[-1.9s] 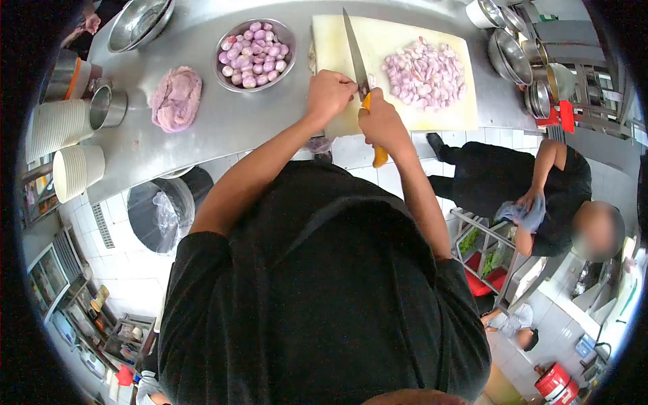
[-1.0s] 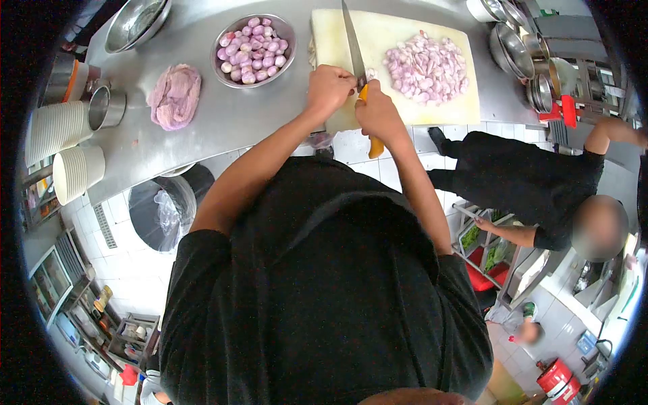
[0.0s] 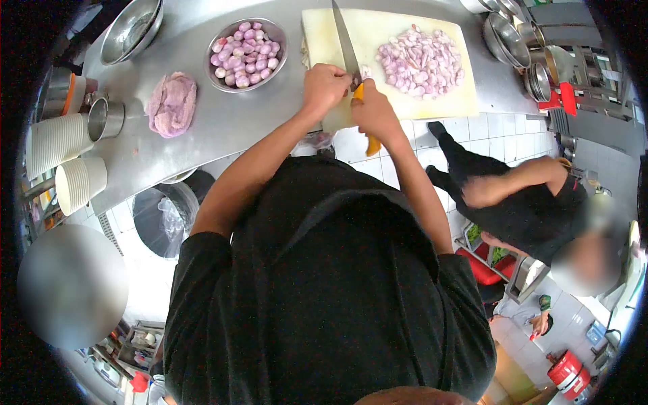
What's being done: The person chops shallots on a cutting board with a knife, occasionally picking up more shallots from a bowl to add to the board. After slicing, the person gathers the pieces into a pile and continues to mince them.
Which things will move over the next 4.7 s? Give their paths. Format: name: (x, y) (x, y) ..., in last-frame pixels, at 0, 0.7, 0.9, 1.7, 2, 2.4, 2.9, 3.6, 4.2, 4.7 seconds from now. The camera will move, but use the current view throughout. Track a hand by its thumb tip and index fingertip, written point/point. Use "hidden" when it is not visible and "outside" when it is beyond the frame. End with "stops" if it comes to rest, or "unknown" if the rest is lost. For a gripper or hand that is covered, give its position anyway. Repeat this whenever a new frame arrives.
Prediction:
knife with yellow handle: (355, 77) (384, 67) (389, 57) (378, 70) (381, 71) (387, 77) (383, 83) (381, 82) (375, 77) (377, 82)
peeled shallot: hidden hidden hidden (237, 53) (266, 56) (314, 65) (364, 80) stops
left hand: (348, 80)/(347, 79) (258, 89)/(256, 82) (224, 79)/(217, 67) (238, 60)/(237, 48) (330, 56)/(335, 46) (356, 86)/(360, 79) (365, 83)/(362, 77) (361, 81)/(359, 75) stops
right hand: (360, 99)/(366, 92) (382, 86)/(389, 81) (385, 79)/(394, 73) (378, 95)/(386, 85) (381, 94)/(387, 85) (389, 97)/(395, 89) (387, 105)/(392, 92) (384, 103)/(390, 95) (379, 97)/(386, 93) (380, 104)/(387, 97)

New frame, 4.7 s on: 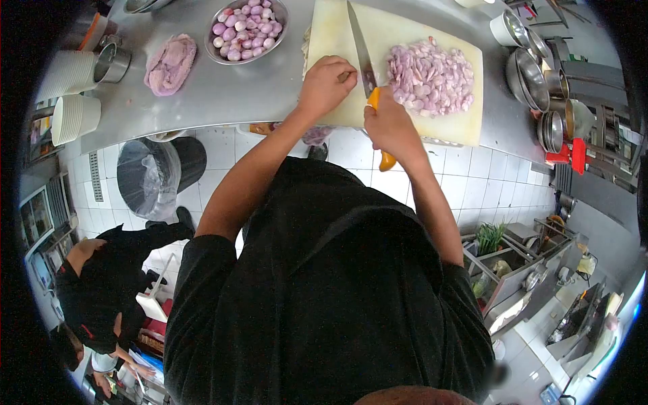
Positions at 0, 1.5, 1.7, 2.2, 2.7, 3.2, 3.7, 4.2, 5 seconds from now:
knife with yellow handle: (370, 83) (362, 72) (382, 80) (373, 92) (373, 92) (382, 103) (373, 85) stops
peeled shallot: (357, 74) (360, 76) (360, 78) (361, 82) (362, 86) stops
left hand: (354, 76)/(352, 73) (355, 75)/(356, 69) (356, 76)/(358, 71) (360, 78)/(357, 78) (361, 82)/(360, 82) stops
right hand: (367, 107)/(377, 101) (361, 98)/(371, 94) (380, 103)/(389, 96) (369, 118)/(379, 111) (368, 118)/(377, 111) (380, 129)/(388, 124) (373, 108)/(380, 103) stops

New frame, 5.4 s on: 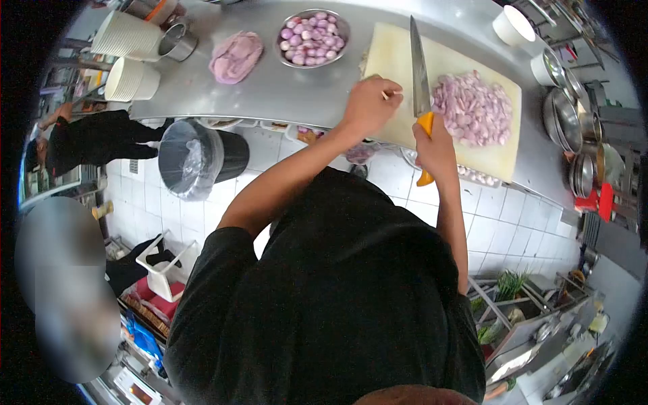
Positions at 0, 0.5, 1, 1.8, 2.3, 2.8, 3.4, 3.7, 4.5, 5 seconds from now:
knife with yellow handle: (422, 101) (432, 115) (432, 113) (431, 114) (430, 113) (430, 113) (430, 114) (431, 116) stops
small reddish shallot scrap: hidden hidden hidden (294, 18) (256, 16) hidden hidden hidden hidden hidden
peeled shallot: hidden hidden hidden hidden hidden hidden hidden (293, 21) (401, 89) (412, 93)
left hand: (399, 97)/(396, 88) (310, 49)/(308, 35) (302, 45)/(301, 41) (295, 20)/(297, 13) (248, 16)/(251, 16) (166, 145)/(151, 149) (296, 23)/(301, 11) (290, 26)/(299, 17) (399, 90)/(401, 83) (410, 95)/(411, 88)
right hand: (418, 127)/(424, 126) (427, 138)/(434, 137) stops

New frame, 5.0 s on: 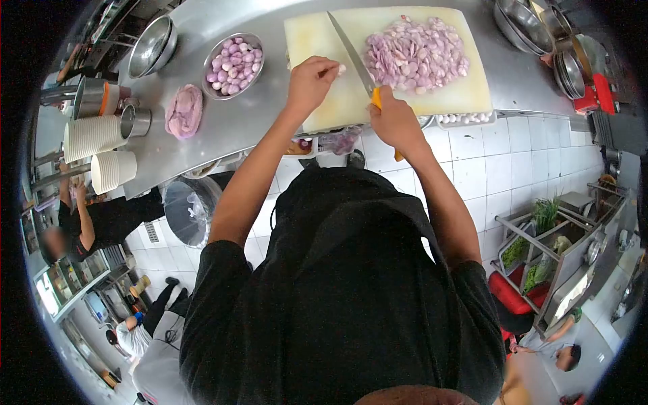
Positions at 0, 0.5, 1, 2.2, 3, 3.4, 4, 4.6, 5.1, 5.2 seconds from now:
knife with yellow handle: (371, 86) (366, 88) (355, 80) (342, 62) (339, 64) (339, 63) (338, 66) (341, 64) (357, 67) (358, 66)
right hand: (371, 107)/(383, 98) (368, 106)/(379, 100) (358, 102)/(369, 96) (348, 85)/(357, 78) (346, 85)/(356, 79) (348, 88)/(356, 80) (343, 89)/(352, 82) (347, 89)/(355, 83) (363, 88)/(371, 82) (363, 87)/(371, 81)

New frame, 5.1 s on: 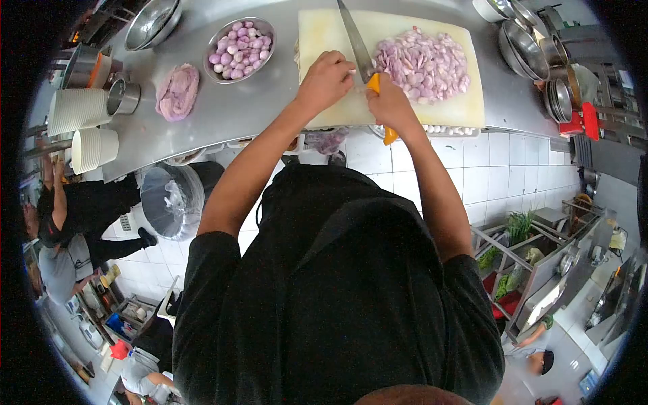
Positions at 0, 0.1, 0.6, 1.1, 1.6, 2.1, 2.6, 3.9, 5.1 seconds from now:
knife with yellow handle: (368, 70) (368, 69) (366, 74) (376, 84) (367, 81) (357, 70) (362, 74) (363, 73) (365, 87)
right hand: (370, 91)/(378, 86) (371, 91)/(378, 85) (367, 91)/(378, 87) (374, 103)/(385, 98) (364, 99)/(376, 100) (359, 92)/(369, 90) (361, 92)/(371, 90) (364, 95)/(374, 88) (365, 111)/(375, 103)

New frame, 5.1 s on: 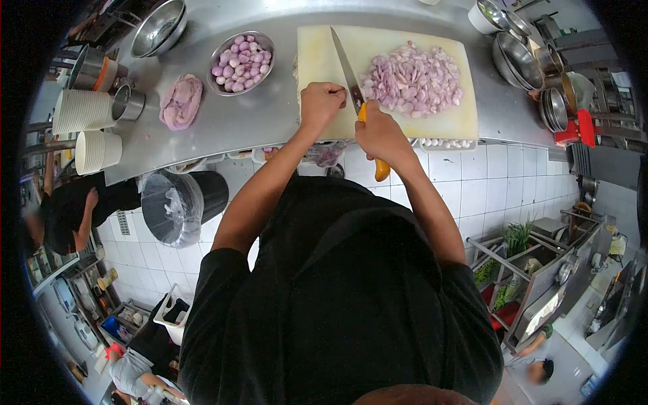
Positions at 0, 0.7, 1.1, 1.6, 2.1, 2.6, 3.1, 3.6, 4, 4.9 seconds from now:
knife with yellow handle: (358, 102) (354, 95) (348, 90) (349, 90) (375, 93) (376, 95) (375, 94) (361, 100) (361, 100) (356, 98)
peeled shallot: hidden hidden hidden hidden hidden (263, 48) (344, 92) stops
left hand: (342, 92)/(343, 93) (341, 91)/(343, 93) (342, 92)/(342, 93) (323, 86)/(322, 78) (257, 59)/(258, 50) (264, 51)/(264, 43) (345, 94)/(342, 86) stops
right hand: (359, 125)/(368, 117) (357, 115)/(363, 111) (350, 114)/(358, 106) (351, 114)/(361, 109) (375, 118)/(384, 109) (376, 118)/(385, 110) (376, 120)/(385, 111) (363, 123)/(373, 116) (365, 124)/(373, 117) (359, 117)/(367, 113)

